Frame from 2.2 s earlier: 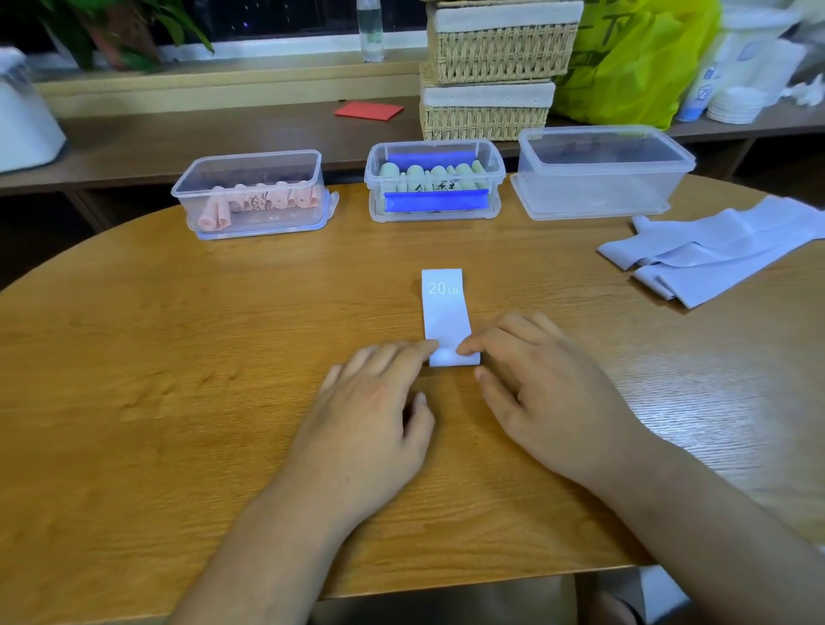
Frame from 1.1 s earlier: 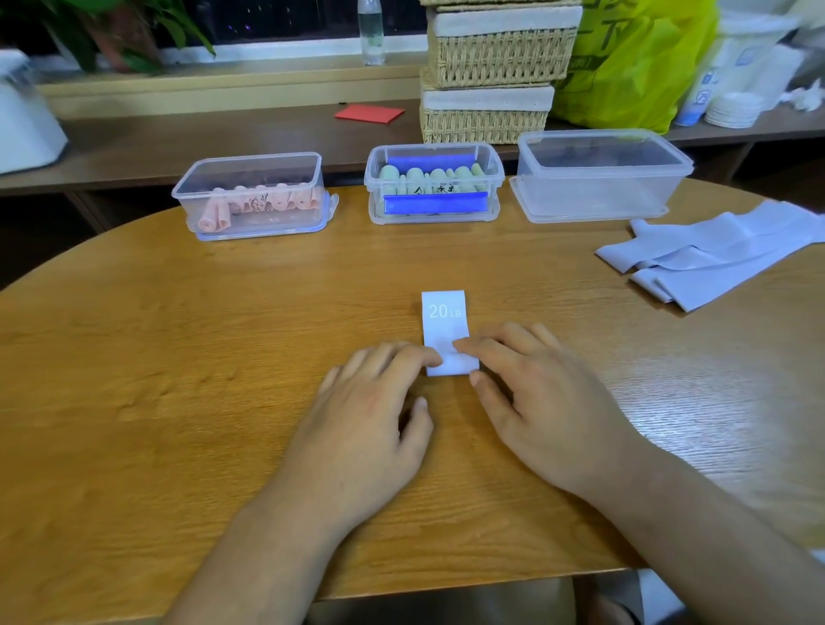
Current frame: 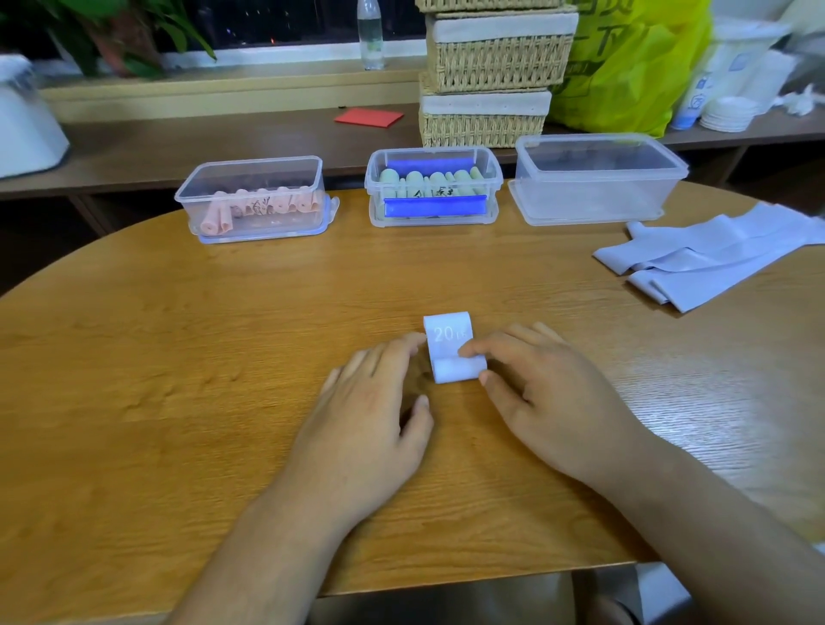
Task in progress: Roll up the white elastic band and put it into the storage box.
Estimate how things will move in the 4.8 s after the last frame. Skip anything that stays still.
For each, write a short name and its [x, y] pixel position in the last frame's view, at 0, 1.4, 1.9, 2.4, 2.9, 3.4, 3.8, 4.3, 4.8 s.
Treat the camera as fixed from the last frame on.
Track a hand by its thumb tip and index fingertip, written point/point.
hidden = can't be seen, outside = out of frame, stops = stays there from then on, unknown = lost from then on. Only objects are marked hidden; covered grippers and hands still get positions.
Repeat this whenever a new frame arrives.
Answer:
white elastic band: [452, 350] [448, 323] [460, 320] [433, 365] [437, 369] [439, 364] [514, 319] [572, 125] [541, 173]
left hand: [424, 393]/[423, 331] [429, 388]/[417, 312] [406, 371]/[405, 303] [458, 394]/[431, 316] [443, 399]/[428, 334] [443, 396]/[432, 338] [489, 365]/[476, 277] [500, 271]/[496, 233] [497, 265]/[491, 229]
right hand: [487, 372]/[464, 352] [457, 347]/[442, 309] [475, 323]/[464, 303] [447, 351]/[413, 358] [428, 384]/[423, 365] [438, 374]/[432, 355] [530, 326]/[531, 305] [582, 121]/[595, 116] [540, 170]/[543, 163]

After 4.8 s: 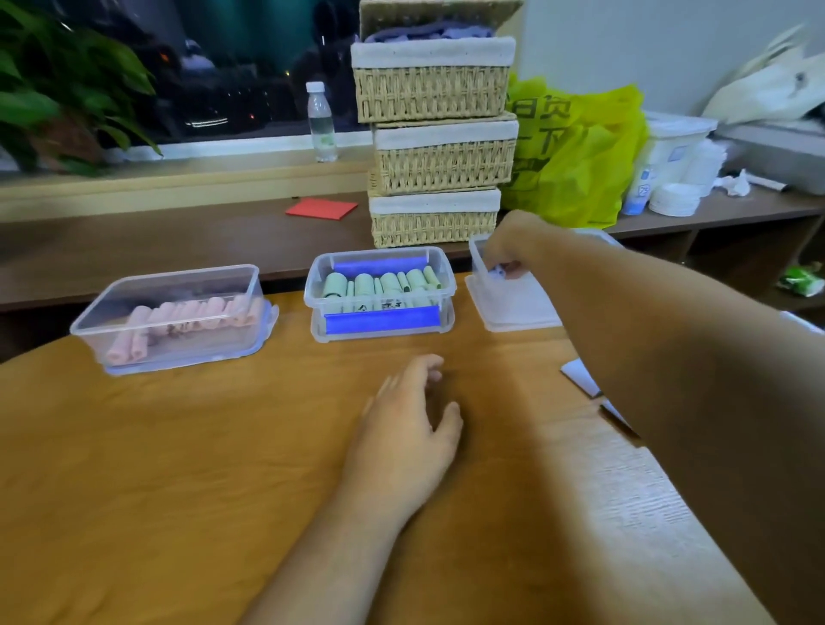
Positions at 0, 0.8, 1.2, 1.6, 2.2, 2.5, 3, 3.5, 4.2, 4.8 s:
white elastic band: [498, 269] [487, 277] stops
white elastic band: [581, 376] [581, 376] [581, 376] [710, 371] [365, 531] [348, 543] [318, 580] [328, 535] [358, 571] [355, 581]
left hand: [452, 399]/[442, 355] [454, 400]/[446, 358] [472, 431]/[476, 406] [438, 464]/[450, 434] [375, 505]/[382, 507] [320, 475]/[337, 489] [159, 484]/[171, 497] [205, 525]/[214, 485] [302, 590]/[317, 570] [320, 618]/[323, 528]
right hand: [496, 270]/[497, 265] [519, 221]/[519, 233] [621, 387]/[603, 374] [594, 373]/[593, 387] [408, 500]/[402, 534] [389, 570]/[380, 526] [417, 508]/[422, 455] [450, 519]/[416, 475] [420, 521]/[396, 473] outside/[385, 553]

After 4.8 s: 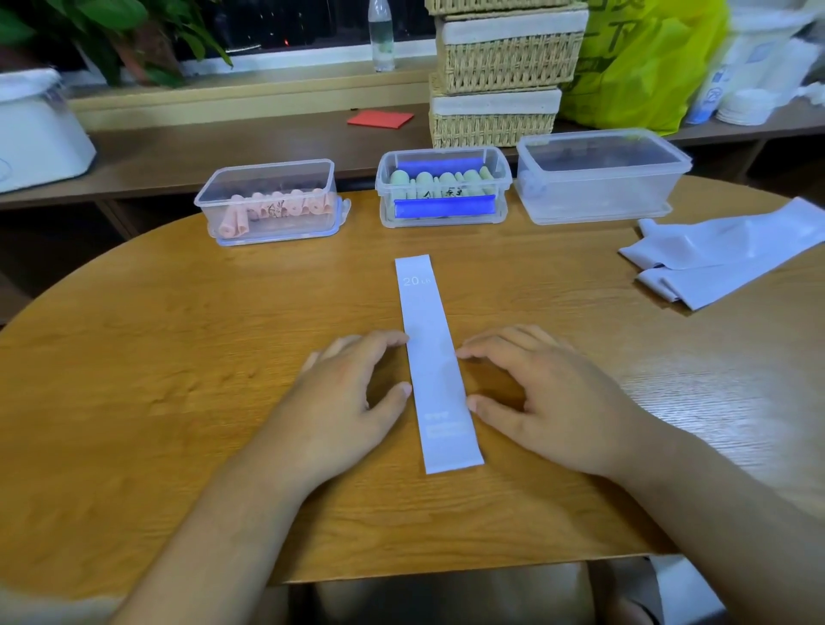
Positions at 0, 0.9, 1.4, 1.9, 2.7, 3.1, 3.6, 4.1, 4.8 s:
white elastic band: [433, 361] [435, 356] [430, 355] [431, 358] [432, 353] [432, 352] [431, 347] [431, 339] [427, 336]
left hand: [408, 382]/[407, 332] [419, 447]/[435, 425] [434, 461]/[440, 450] [434, 469]/[440, 459] [438, 453]/[440, 442] [435, 442]/[437, 431] [420, 425]/[432, 399] [415, 431]/[436, 404] [417, 417]/[427, 361]
right hand: [469, 397]/[453, 349] [469, 440]/[452, 412] [469, 447]/[465, 444] [472, 463]/[468, 453] [469, 436]/[465, 435] [466, 449]/[457, 441] [471, 434]/[454, 417] [487, 411]/[454, 399] [467, 406]/[452, 396]

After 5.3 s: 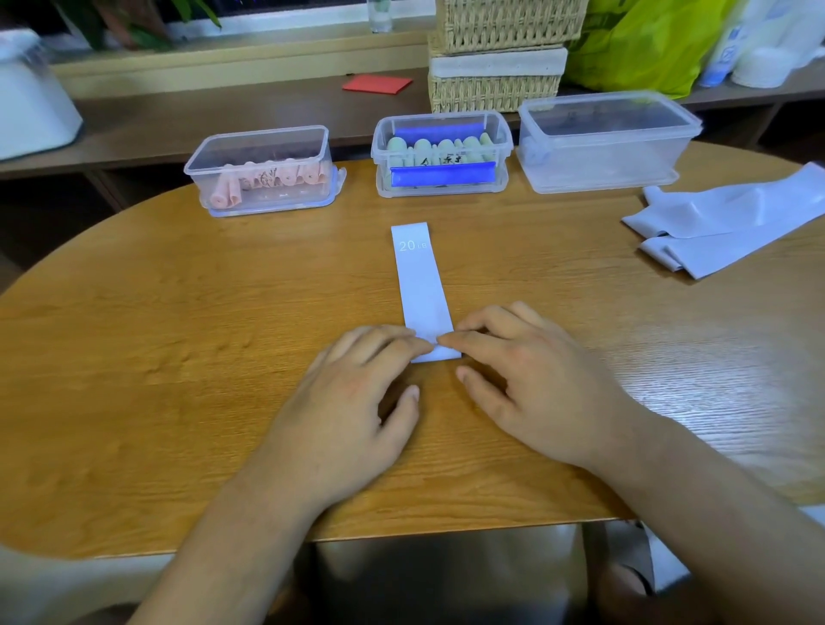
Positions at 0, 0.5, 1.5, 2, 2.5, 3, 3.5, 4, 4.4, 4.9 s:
white elastic band: [423, 295] [422, 290] [428, 313] [427, 306] [427, 299] [432, 316] [436, 319] [435, 310] [437, 307] [441, 337]
left hand: [413, 386]/[431, 345] [415, 378]/[409, 307] [404, 385]/[426, 358] [405, 383]/[423, 338] [407, 379]/[418, 328] [407, 380]/[408, 310] [410, 386]/[425, 348] [412, 379]/[414, 314] [414, 377]/[414, 310] [410, 386]/[421, 332]
right hand: [462, 366]/[441, 335] [465, 359]/[443, 337] [460, 369]/[441, 354] [473, 370]/[457, 359] [467, 361]/[446, 328] [457, 367]/[449, 354] [461, 357]/[447, 334] [473, 364]/[451, 339] [461, 344]/[450, 327] [464, 374]/[455, 358]

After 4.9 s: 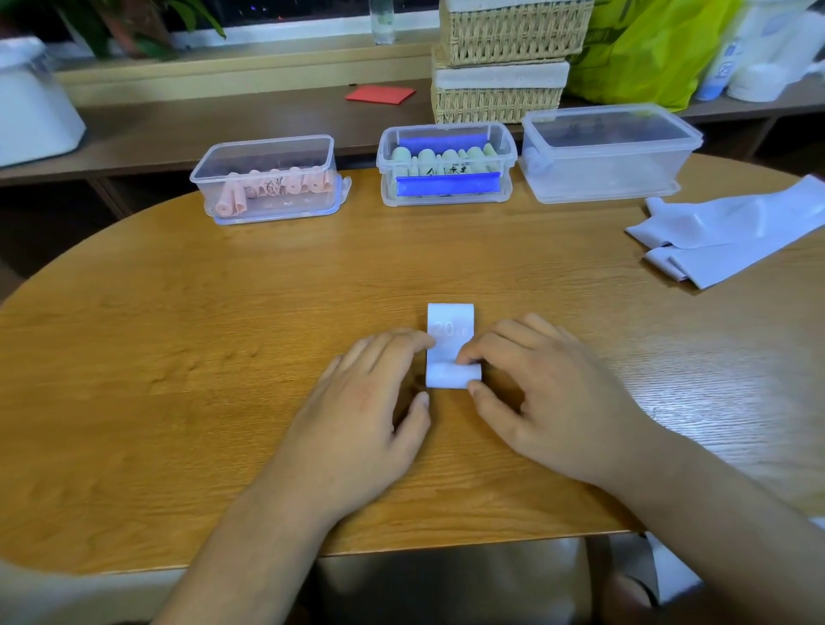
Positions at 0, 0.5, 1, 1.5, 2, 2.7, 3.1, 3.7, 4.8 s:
white elastic band: [451, 347] [450, 336] [450, 323] [448, 310] [441, 331] [428, 370] [442, 372] [439, 368] [631, 88]
left hand: [421, 396]/[431, 342] [428, 394]/[441, 340] [430, 390]/[430, 323] [420, 379]/[423, 315] [415, 369]/[416, 311] [454, 403]/[427, 326] [447, 407]/[434, 339] [440, 399]/[430, 336] [532, 226]/[533, 201]
right hand: [475, 384]/[465, 367] [483, 372]/[465, 371] [479, 360]/[458, 317] [455, 316]/[451, 297] [459, 325]/[440, 325] [444, 360]/[408, 364] [419, 395]/[417, 384] [439, 377]/[431, 358] [631, 98]/[640, 93]

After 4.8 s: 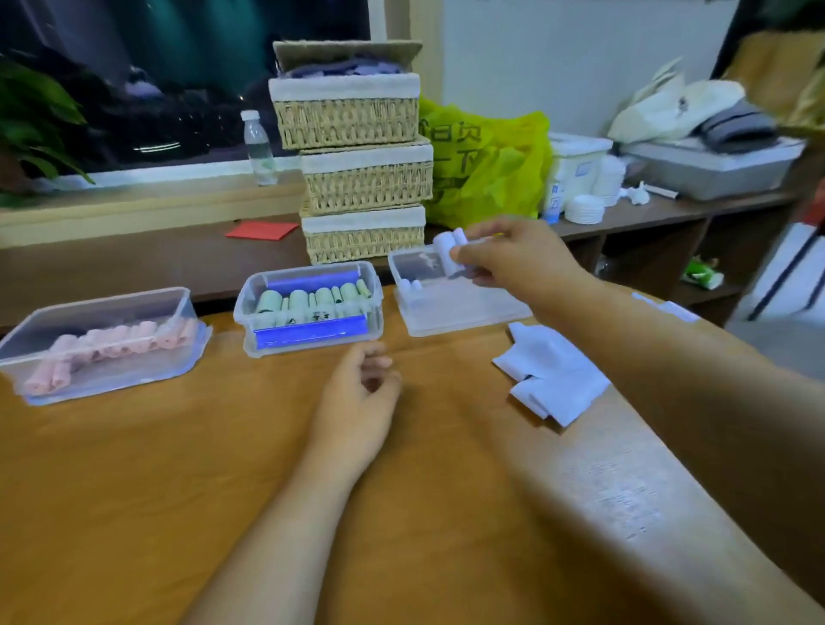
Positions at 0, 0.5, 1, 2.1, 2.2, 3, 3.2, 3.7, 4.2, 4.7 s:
white elastic band: [451, 253] [437, 277] [427, 281] stops
white elastic band: [548, 356] [548, 356] [548, 356] [588, 339] [589, 339] [447, 394] [419, 412] [254, 548] [275, 525] [261, 509]
left hand: [395, 376]/[392, 350] [400, 378]/[398, 352] [406, 382]/[406, 358] [415, 406]/[426, 401] [415, 405]/[426, 400] [424, 400]/[427, 382] [361, 406]/[370, 416] [116, 541]/[121, 587] [123, 542]/[132, 535] [134, 563]/[160, 525]
right hand: [458, 256]/[468, 249] [444, 277]/[445, 271] [428, 281]/[437, 277] [526, 379]/[525, 368] [528, 374]/[527, 371] [450, 372]/[440, 365] [430, 422]/[427, 387] [373, 469]/[361, 449] [435, 556]/[372, 493] [411, 477]/[397, 461]

